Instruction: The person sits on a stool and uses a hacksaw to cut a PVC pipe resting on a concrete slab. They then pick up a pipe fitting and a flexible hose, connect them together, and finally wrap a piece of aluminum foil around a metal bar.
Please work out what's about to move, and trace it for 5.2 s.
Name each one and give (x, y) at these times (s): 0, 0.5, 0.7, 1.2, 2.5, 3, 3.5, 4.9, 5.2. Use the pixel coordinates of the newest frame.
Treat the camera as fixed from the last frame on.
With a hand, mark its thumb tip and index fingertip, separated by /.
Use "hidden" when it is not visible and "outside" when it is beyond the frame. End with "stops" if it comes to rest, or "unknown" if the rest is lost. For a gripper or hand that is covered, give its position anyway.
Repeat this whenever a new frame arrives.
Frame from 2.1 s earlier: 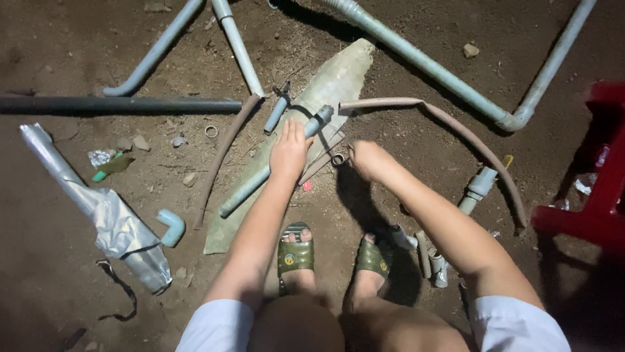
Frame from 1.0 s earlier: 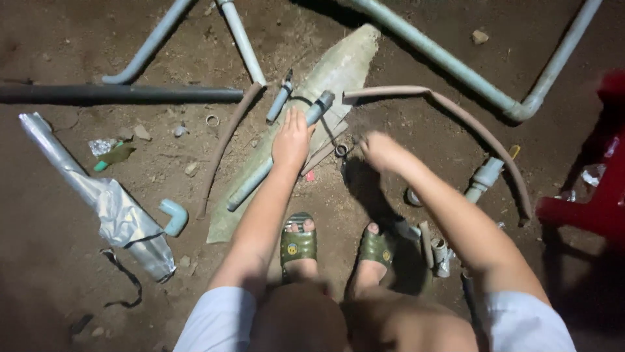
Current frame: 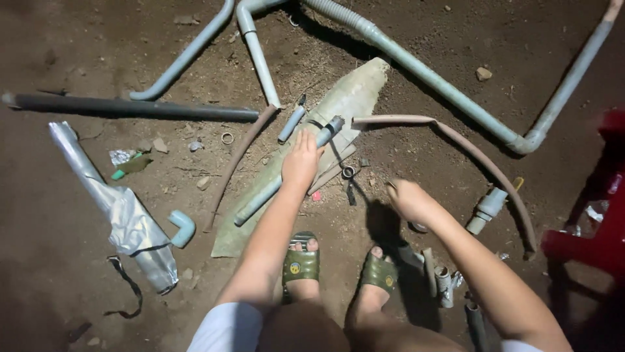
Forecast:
thin hacksaw blade: (355, 155) (327, 134) (361, 163) (330, 137) (332, 134) (356, 162) (355, 157) (347, 153) (343, 148)
right hand: (389, 189)/(392, 198) (362, 165)/(365, 175) (396, 200)/(398, 209) (366, 167)/(371, 176) (366, 165)/(369, 174) (392, 199)/(393, 209) (389, 194)/(391, 204) (382, 191)/(387, 198) (376, 176)/(380, 185)

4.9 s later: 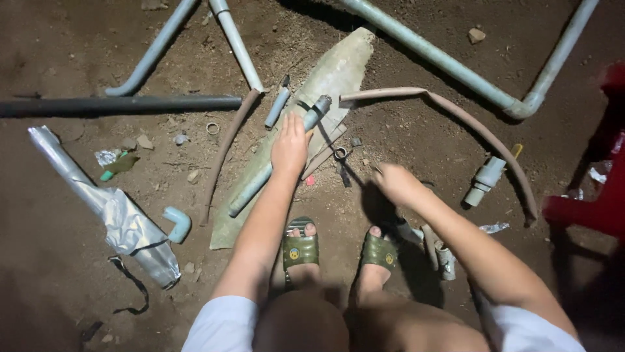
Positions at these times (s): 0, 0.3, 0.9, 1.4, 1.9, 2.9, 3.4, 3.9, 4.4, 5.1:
thin hacksaw blade: (339, 138) (334, 132) (336, 132) (358, 148) (344, 136) (338, 137) (352, 145) (328, 129) (309, 111) (304, 108)
right hand: (377, 175)/(382, 181) (370, 160)/(375, 169) (375, 163)/(382, 173) (397, 192)/(399, 203) (380, 171)/(385, 182) (374, 173)/(381, 182) (388, 188)/(391, 197) (364, 164)/(370, 174) (346, 140)/(352, 150) (341, 142)/(350, 151)

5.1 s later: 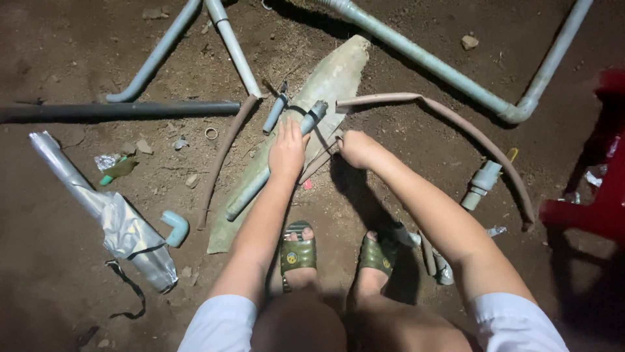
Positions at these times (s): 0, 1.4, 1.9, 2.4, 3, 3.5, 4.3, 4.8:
thin hacksaw blade: (302, 111) (306, 119) (322, 129) (347, 149) (347, 148) (312, 118) (325, 132) (316, 125)
right hand: (339, 144)/(348, 154) (341, 146)/(347, 155) (360, 165)/(368, 176) (384, 193)/(387, 202) (382, 189)/(387, 200) (348, 150)/(352, 159) (364, 164)/(371, 170) (352, 157)/(359, 166)

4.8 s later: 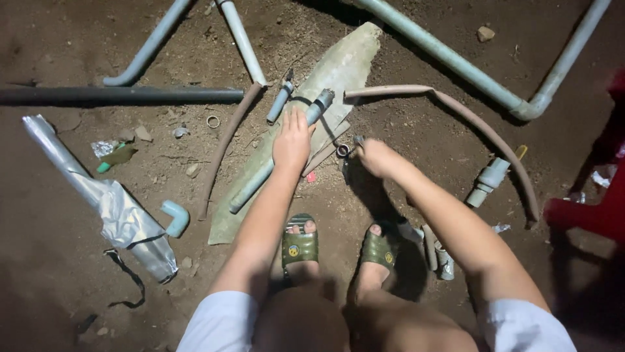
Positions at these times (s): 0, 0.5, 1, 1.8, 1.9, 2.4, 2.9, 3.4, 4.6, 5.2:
thin hacksaw blade: (321, 116) (352, 139) (347, 133) (354, 143) (343, 134) (355, 138) (316, 108) (317, 110) (351, 137) (355, 137)
right hand: (358, 150)/(364, 159) (385, 177)/(391, 184) (384, 173)/(392, 182) (391, 184)/(398, 192) (379, 174)/(384, 180) (393, 180)/(399, 191) (354, 142)/(362, 151) (355, 141)/(364, 150) (383, 178)/(390, 189) (392, 180)/(401, 191)

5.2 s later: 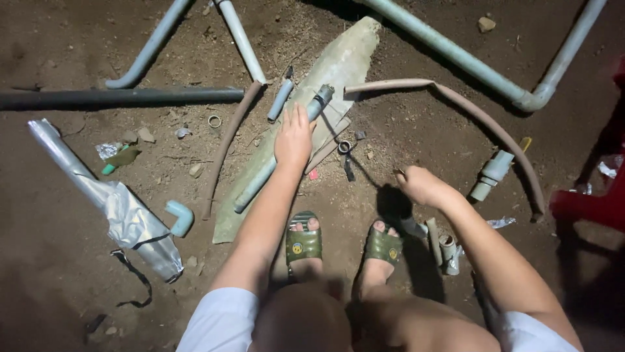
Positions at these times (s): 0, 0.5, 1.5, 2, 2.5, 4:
thin hacksaw blade: (358, 134) (340, 126) (339, 120) (361, 137) (335, 119) (359, 137)
right hand: (397, 177)/(406, 188) (375, 164)/(385, 173) (374, 152)/(384, 161) (402, 181)/(408, 192) (371, 156)/(379, 164) (399, 181)/(406, 191)

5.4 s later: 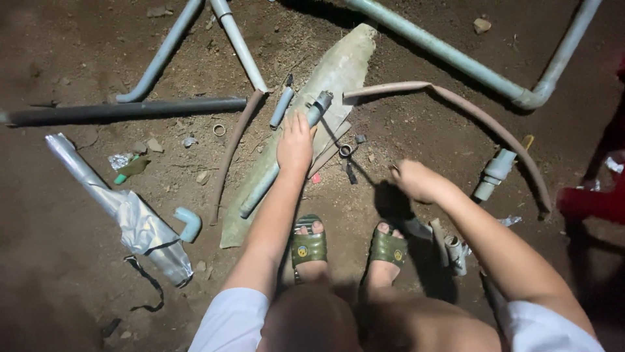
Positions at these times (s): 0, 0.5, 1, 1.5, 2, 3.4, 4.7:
grey PVC pipe with dark end: (283, 156) (282, 158) (282, 158) (280, 159) (284, 153) (282, 148) (304, 154)
thin hacksaw blade: (353, 135) (346, 133) (318, 111) (312, 108) (409, 110) (409, 153) (422, 152)
left hand: (317, 126)/(299, 112) (316, 126)/(298, 113) (316, 128)/(298, 114) (315, 127)/(297, 113) (308, 150)/(289, 128) (278, 178)/(259, 176) (292, 194)/(276, 192)
right hand: (391, 175)/(400, 184) (385, 172)/(395, 178) (352, 147)/(364, 154) (353, 144)/(359, 149) (416, 166)/(412, 174) (434, 192)/(437, 185) (442, 195)/(445, 193)

